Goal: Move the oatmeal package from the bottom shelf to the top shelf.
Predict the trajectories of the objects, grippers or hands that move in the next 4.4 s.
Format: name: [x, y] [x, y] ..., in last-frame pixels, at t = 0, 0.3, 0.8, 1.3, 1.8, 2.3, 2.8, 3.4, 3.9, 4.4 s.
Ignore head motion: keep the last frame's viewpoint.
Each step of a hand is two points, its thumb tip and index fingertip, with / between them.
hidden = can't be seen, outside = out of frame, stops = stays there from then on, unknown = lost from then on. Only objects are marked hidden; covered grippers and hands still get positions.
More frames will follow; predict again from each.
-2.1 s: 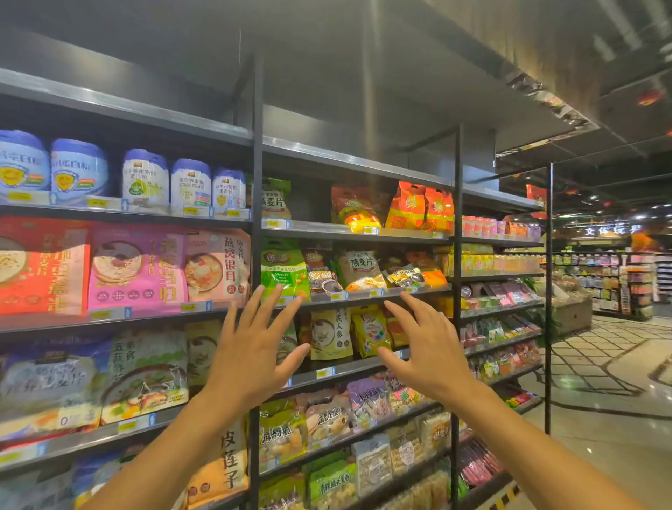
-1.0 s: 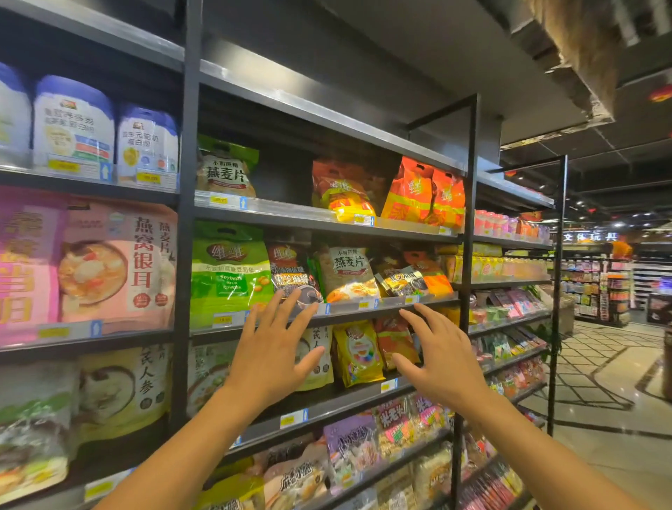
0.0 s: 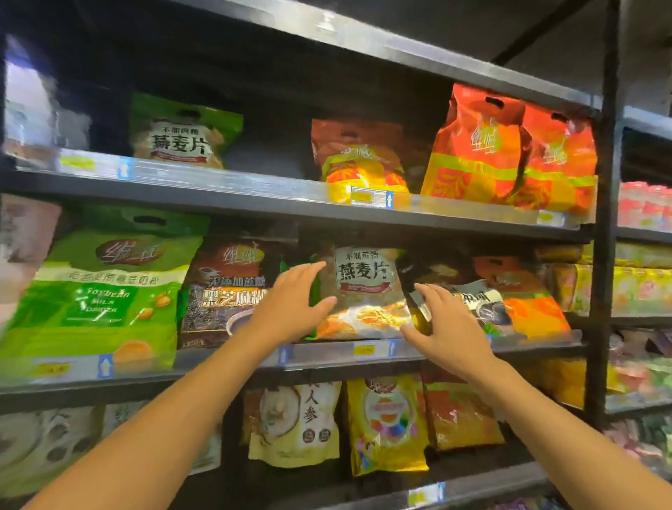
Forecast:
green-edged oatmeal bag: [362, 291] [362, 291] [362, 292] [363, 296] [365, 293] [378, 289] [396, 301] [383, 307] [306, 309] [196, 284]
left hand: [336, 297]/[323, 260] [345, 290]/[319, 267] [338, 303]/[327, 305] [350, 285]/[343, 301] [353, 280]/[343, 297] [362, 271]/[347, 287] [382, 270]/[352, 287] [363, 282]/[346, 288] [267, 285]/[252, 286] [110, 261]/[117, 249]
right hand: [401, 325]/[417, 284] [400, 320]/[418, 281] [388, 317]/[401, 297] [393, 326]/[401, 305] [393, 316]/[400, 292] [411, 305]/[415, 282] [435, 305]/[435, 307] [426, 326]/[425, 309] [349, 330]/[352, 298] [224, 330]/[242, 272]

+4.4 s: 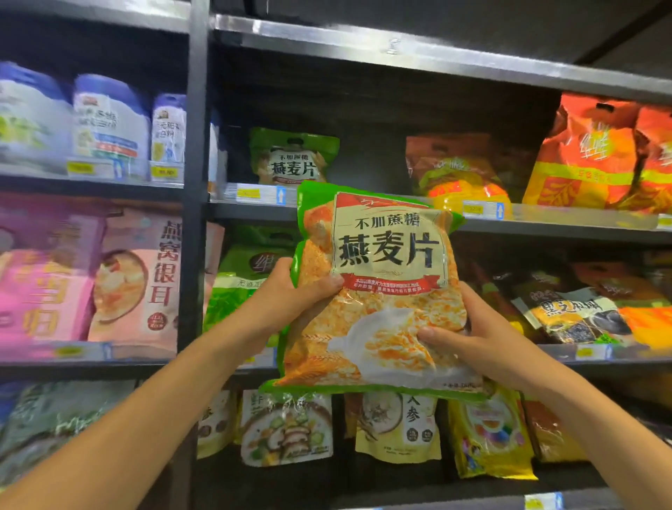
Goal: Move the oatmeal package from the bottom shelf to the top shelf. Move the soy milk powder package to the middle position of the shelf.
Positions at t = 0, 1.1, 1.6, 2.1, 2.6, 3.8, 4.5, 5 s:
green-edged oatmeal bag: [376, 291] [322, 155] [317, 143] [315, 144] [307, 153] stops
left hand: [345, 275]/[316, 264] [291, 140]/[285, 156] [294, 135]/[287, 142] [291, 149]/[285, 151] [286, 173]/[268, 162] [285, 175]/[272, 172] [291, 184]/[283, 145] [290, 243]/[283, 204]
right hand: [420, 329]/[423, 282] [346, 156]/[347, 157] [335, 149]/[345, 159] [332, 162]/[339, 164] [324, 188]/[333, 180] [325, 184]/[337, 181] [340, 177]/[357, 151] [373, 220]/[386, 193]

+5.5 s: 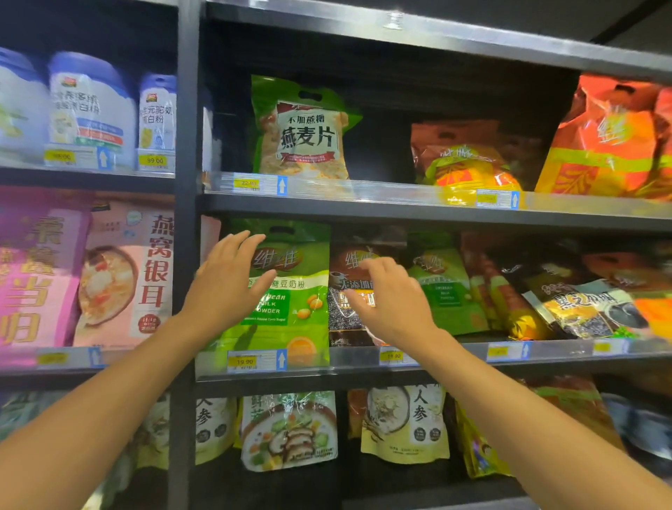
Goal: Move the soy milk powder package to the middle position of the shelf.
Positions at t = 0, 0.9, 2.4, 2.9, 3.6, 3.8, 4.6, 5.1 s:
green soy milk powder bag: [277, 298] [280, 298] [308, 294] [320, 313] [494, 381] [550, 396] [528, 333] [488, 291]
left hand: [271, 273]/[258, 236] [255, 275]/[236, 250] [260, 259]/[250, 262] [272, 271]/[274, 276] [463, 345]/[449, 345] [521, 354]/[497, 354] [493, 305]/[484, 305] [451, 271]/[450, 271]
right hand: [348, 291]/[361, 269] [329, 290]/[342, 307] [359, 284]/[349, 294] [366, 311]/[362, 320] [585, 400]/[564, 387] [653, 417]/[629, 404] [585, 330]/[576, 332] [525, 284]/[519, 288]

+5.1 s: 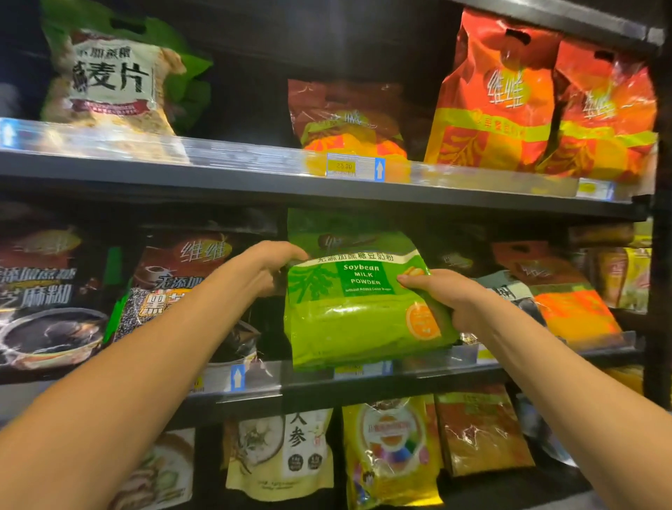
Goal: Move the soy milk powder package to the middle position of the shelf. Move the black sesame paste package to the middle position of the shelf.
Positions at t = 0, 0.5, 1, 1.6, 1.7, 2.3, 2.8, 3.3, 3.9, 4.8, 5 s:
green soy milk powder bag: [362, 287] [352, 279] [347, 288] [349, 289] [347, 287] [345, 283] stops
dark black sesame paste bag: [173, 284] [173, 284] [173, 284] [173, 284] [173, 284] [173, 284] [173, 284] [173, 284] [173, 284] [179, 299] [176, 298]
left hand: [310, 262]/[312, 263] [308, 251]/[312, 252] [321, 277]/[308, 265] [317, 303]/[307, 291] [316, 303]/[304, 289] [314, 299]/[293, 271] [312, 284]/[302, 281] [287, 295]/[281, 250] [144, 297]/[122, 243] [143, 281]/[131, 284] [143, 281]/[136, 285]
right hand: [395, 278]/[394, 283] [385, 273]/[391, 278] [377, 317]/[386, 309] [378, 336]/[395, 307] [376, 335]/[395, 308] [373, 329]/[390, 318] [382, 307]/[396, 289] [352, 303]/[358, 268] [254, 317]/[270, 278] [209, 337]/[260, 305] [209, 336]/[245, 310]

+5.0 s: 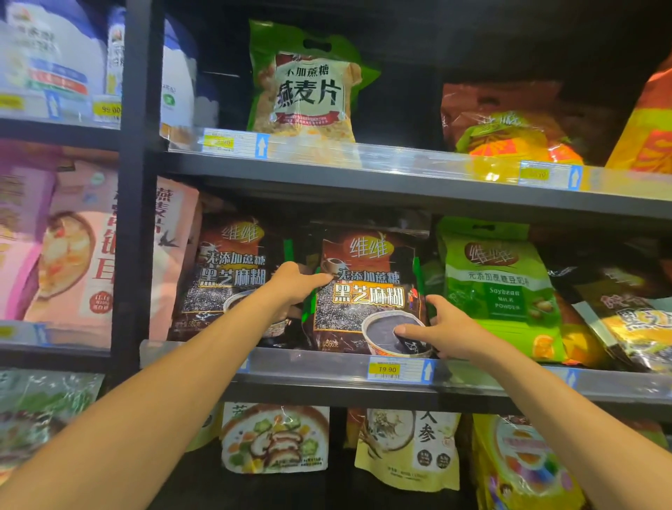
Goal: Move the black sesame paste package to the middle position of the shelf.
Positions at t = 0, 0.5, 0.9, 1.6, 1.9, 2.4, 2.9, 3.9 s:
dark black sesame paste bag: [364, 291] [350, 280] [288, 277] [254, 284] [244, 285] [235, 282] [229, 283] [247, 288]
left hand: [334, 273]/[318, 276] [317, 243]/[303, 250] [253, 236]/[238, 249] [235, 290]/[208, 233] [221, 321]/[223, 291] [226, 320]/[217, 290] [225, 320]/[216, 289] [423, 331]/[406, 268]
right hand: [393, 329]/[413, 307] [384, 297]/[402, 284] [320, 291]/[341, 290] [284, 327]/[305, 293] [272, 330]/[295, 295] [265, 326]/[292, 296] [262, 325]/[299, 279] [500, 339]/[515, 285]

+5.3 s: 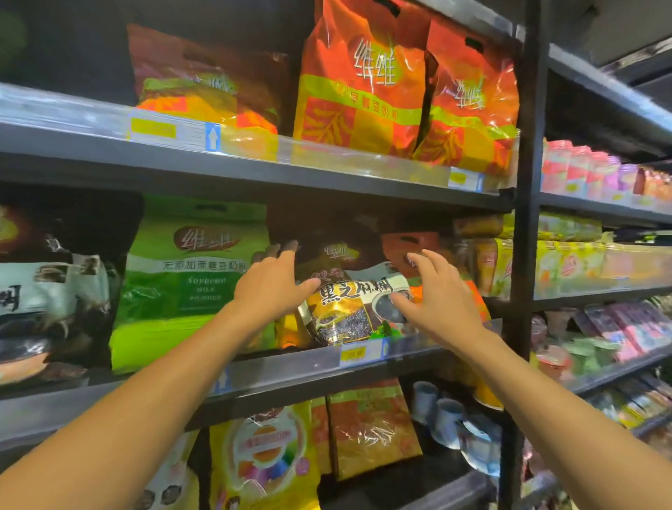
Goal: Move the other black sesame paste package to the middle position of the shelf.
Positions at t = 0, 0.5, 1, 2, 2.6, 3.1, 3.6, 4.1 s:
black sesame paste bag with gold and white label: [350, 294] [355, 292] [361, 284] [412, 321] [437, 384] [353, 411] [16, 471] outside
left hand: [319, 279]/[290, 249] [319, 286]/[291, 282] [310, 273]/[304, 279] [359, 292]/[361, 296] [371, 372]/[363, 357] [268, 408]/[265, 385] outside outside
right hand: [391, 293]/[411, 255] [383, 299]/[405, 304] [384, 272]/[399, 274] [447, 321]/[445, 318] [481, 417]/[452, 387] [386, 454]/[378, 423] outside/[122, 475] outside

